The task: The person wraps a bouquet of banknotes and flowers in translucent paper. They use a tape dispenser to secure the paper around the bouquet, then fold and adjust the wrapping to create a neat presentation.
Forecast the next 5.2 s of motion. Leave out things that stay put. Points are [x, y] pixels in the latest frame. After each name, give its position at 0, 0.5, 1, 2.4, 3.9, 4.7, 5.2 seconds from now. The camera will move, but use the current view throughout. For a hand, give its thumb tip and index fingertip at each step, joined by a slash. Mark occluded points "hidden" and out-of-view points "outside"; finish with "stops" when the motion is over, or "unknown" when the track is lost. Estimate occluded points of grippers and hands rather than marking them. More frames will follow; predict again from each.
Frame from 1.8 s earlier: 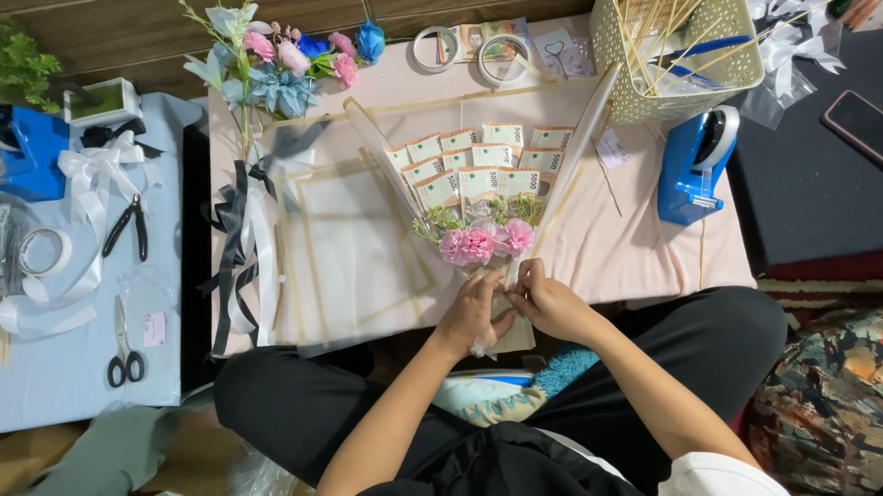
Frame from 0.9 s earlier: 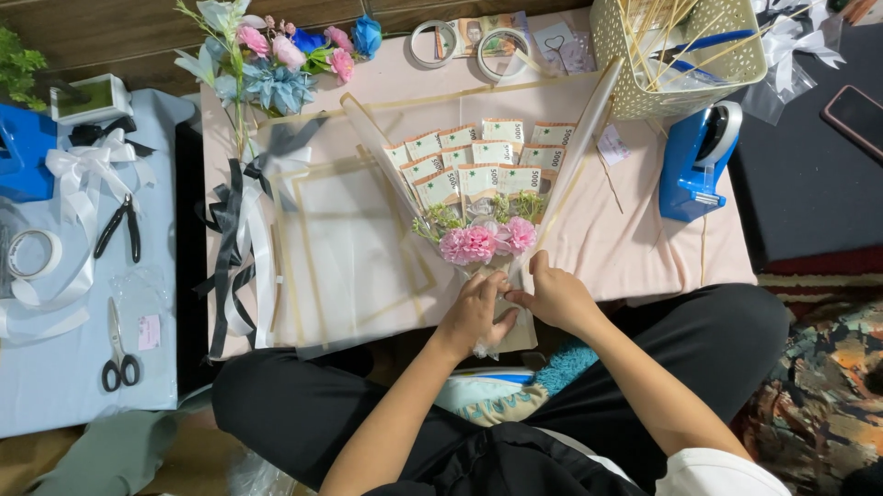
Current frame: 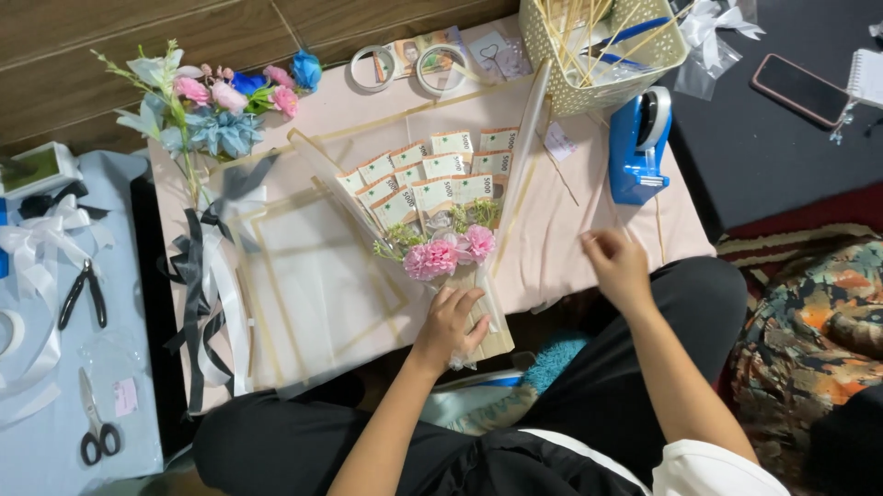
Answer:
left hand: [486, 317]/[483, 294] [489, 317]/[487, 298] [488, 317]/[486, 299] [488, 333]/[483, 288] [470, 315]/[482, 290] [473, 317]/[480, 300] [473, 317]/[446, 293]
right hand: [582, 237]/[584, 238] [649, 154]/[653, 166] [655, 188]/[654, 196] [497, 315]/[495, 301] [492, 316]/[503, 316] [488, 296]/[497, 273] [472, 285]/[497, 263]

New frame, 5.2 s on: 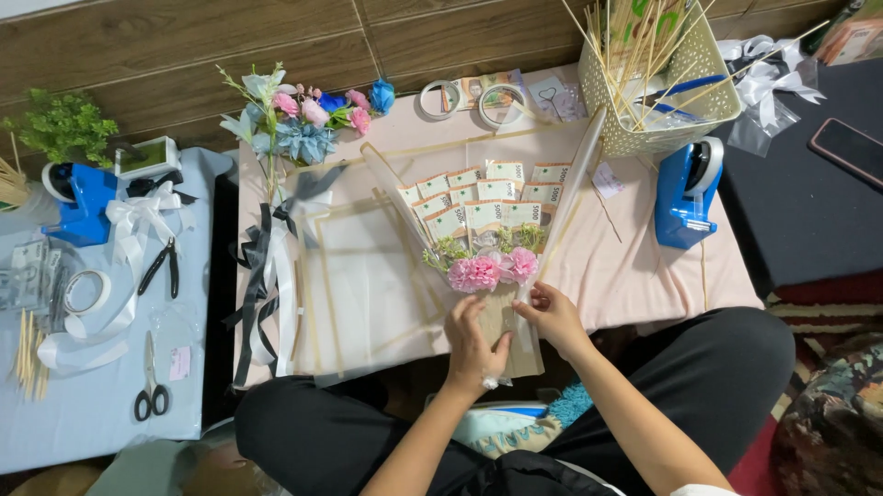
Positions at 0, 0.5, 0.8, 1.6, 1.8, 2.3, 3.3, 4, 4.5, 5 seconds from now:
banknote and pink flower bouquet in translucent paper: [484, 231] [486, 233] [486, 235] [468, 233] [466, 233] [473, 230] [476, 202] [449, 201] stops
left hand: [508, 334]/[485, 306] [506, 336]/[465, 308] [509, 340]/[470, 316] [496, 341]/[473, 318] [495, 341]/[470, 317] [496, 343]/[468, 316] [484, 321]/[461, 285] [461, 321]/[454, 307] stops
right hand: [511, 303]/[536, 287] [508, 311]/[528, 290] [502, 316]/[518, 292] [512, 312]/[514, 282] [506, 323]/[510, 284] [505, 333]/[512, 286] [489, 318]/[509, 265] [477, 320]/[496, 266] [476, 321]/[493, 266] [483, 319]/[503, 265]

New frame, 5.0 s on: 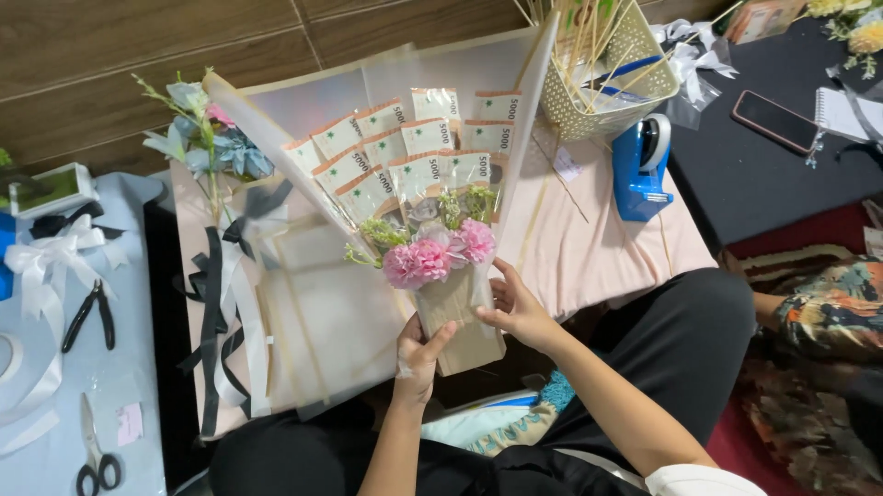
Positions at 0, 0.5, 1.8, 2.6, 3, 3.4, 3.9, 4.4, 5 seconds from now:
banknote and pink flower bouquet in translucent paper: [421, 201] [398, 203] [389, 204] [398, 201] [399, 200] [407, 199] [401, 199] [416, 197] [414, 195]
left hand: [460, 316]/[450, 305] [443, 316]/[438, 300] [451, 308]/[429, 296] [450, 314]/[433, 304] [449, 313]/[433, 306] [450, 316]/[430, 305] [443, 315]/[428, 307] [447, 317]/[433, 309] [450, 316]/[422, 303]
right hand: [477, 316]/[488, 258] [670, 180]/[655, 189] [586, 251]/[600, 220] [468, 302]/[482, 293] [462, 304]/[475, 299] [452, 307]/[473, 302] [457, 313]/[483, 310] [457, 299]/[484, 301] [465, 327]/[464, 302]

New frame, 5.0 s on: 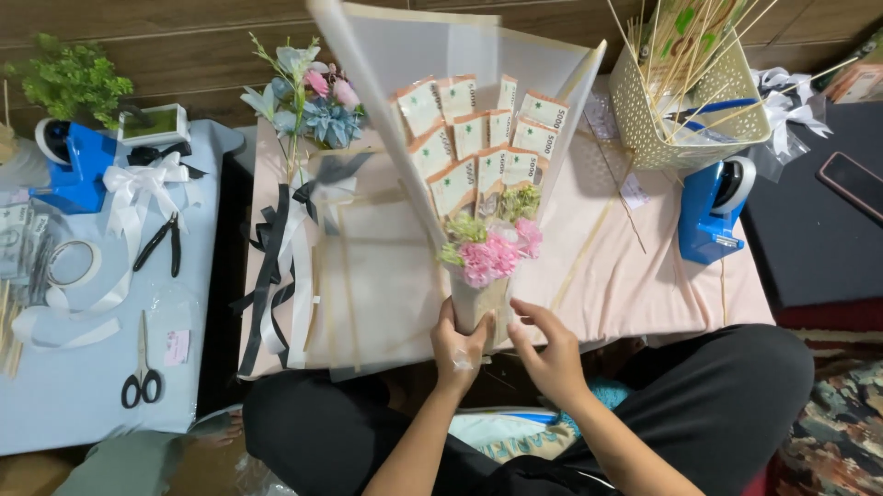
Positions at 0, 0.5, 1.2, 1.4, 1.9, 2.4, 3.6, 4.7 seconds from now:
banknote and pink flower bouquet in translucent paper: [483, 190] [582, 165] [484, 197] [479, 205] [451, 190] [450, 189] [457, 196] [480, 208]
left hand: [494, 313]/[468, 296] [514, 324]/[493, 299] [502, 312]/[477, 289] [509, 315]/[478, 291] [479, 308]/[468, 292] [478, 305]/[463, 286] [498, 315]/[471, 295] [512, 319]/[487, 296]
right hand: [510, 326]/[514, 302] [500, 317]/[515, 281] [496, 304]/[493, 292] [508, 312]/[505, 304] [747, 230]/[733, 232] [743, 231]/[733, 239] [536, 311]/[536, 291] [518, 326]/[524, 300]

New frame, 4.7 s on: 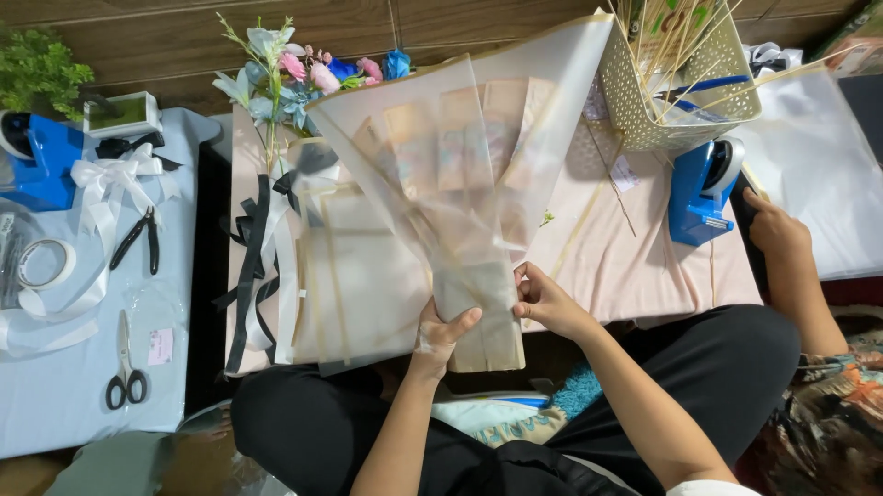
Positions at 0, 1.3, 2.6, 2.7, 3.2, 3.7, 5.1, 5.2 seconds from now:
banknote and pink flower bouquet in translucent paper: [465, 193] [489, 189] [507, 236] [507, 240] [505, 232] stops
left hand: [500, 307]/[474, 283] [506, 324]/[470, 295] [404, 194]/[393, 188] [402, 196]/[394, 194] [404, 203]/[391, 201] stops
right hand: [507, 312]/[512, 286] [513, 309]/[512, 269] [611, 249]/[587, 224] [611, 247]/[589, 224] [614, 235]/[591, 220] [609, 237]/[602, 221] [607, 253]/[612, 223] [605, 254]/[615, 222]

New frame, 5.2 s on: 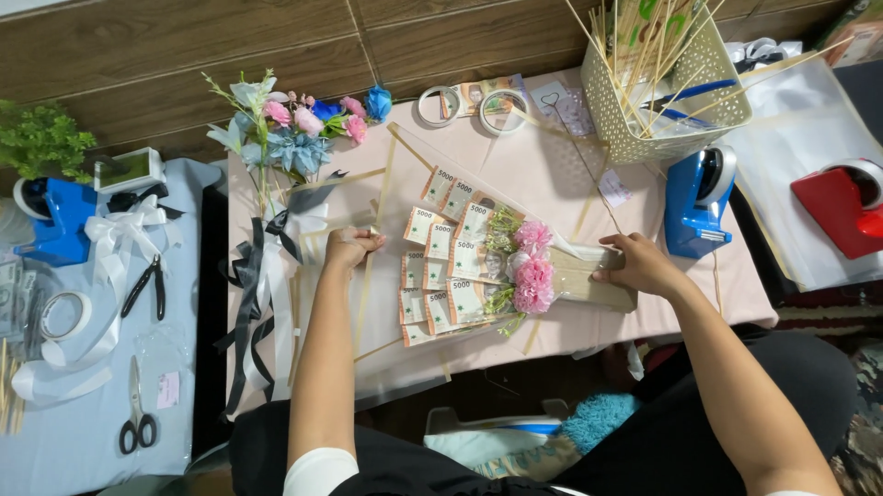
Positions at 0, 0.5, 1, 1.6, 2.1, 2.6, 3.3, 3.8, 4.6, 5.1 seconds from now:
left hand: [389, 238]/[379, 234] [385, 240]/[376, 238] [388, 239]/[378, 237] [378, 235]/[371, 235] [378, 242]/[370, 238] [375, 269]/[369, 261] [374, 272]/[368, 268] [375, 271]/[369, 267] [368, 273]/[373, 267] [362, 276]/[373, 265]
right hand: [594, 278]/[604, 244] [591, 277]/[610, 248] [594, 278]/[611, 248] [595, 279]/[613, 246] [596, 278]/[614, 247] [639, 243]/[646, 227] [707, 220]/[710, 221] [703, 242]/[705, 248] [603, 281]/[636, 231] [576, 321]/[584, 248]

